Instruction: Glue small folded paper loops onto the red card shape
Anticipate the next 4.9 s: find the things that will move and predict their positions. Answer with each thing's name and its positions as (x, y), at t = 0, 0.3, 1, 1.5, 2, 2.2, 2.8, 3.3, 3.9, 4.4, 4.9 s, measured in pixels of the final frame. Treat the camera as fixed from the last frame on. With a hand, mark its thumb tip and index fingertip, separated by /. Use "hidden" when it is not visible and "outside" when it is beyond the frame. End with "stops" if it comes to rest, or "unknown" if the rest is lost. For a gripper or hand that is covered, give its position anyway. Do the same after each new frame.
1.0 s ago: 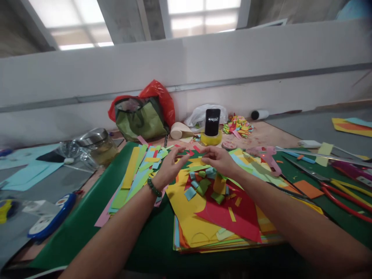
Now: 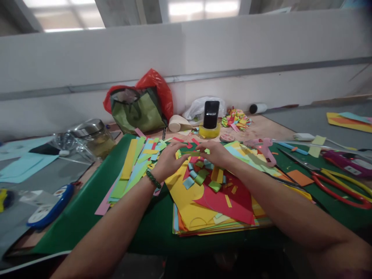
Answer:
red card circle: hidden hidden hidden (258, 184) (257, 178) (215, 182) (163, 135) (168, 142) (173, 142) (177, 145) (180, 145)
left hand: (188, 155)/(188, 147) (181, 154)/(184, 149) (197, 173)/(198, 164) (188, 154)/(189, 155) (192, 156)/(194, 153) (206, 178)/(208, 168) (160, 132)/(161, 135) (166, 134)/(166, 138) (172, 139)/(171, 140) (180, 143)/(177, 138) (185, 145)/(179, 139)
right hand: (200, 154)/(193, 152) (202, 143)/(198, 140) (264, 179)/(261, 175) (256, 189)/(257, 181) (265, 177)/(257, 162) (223, 176)/(216, 164) (212, 129)/(210, 135) (209, 154)/(204, 154) (220, 164)/(212, 156) (218, 153)/(214, 151) (210, 145)/(206, 145)

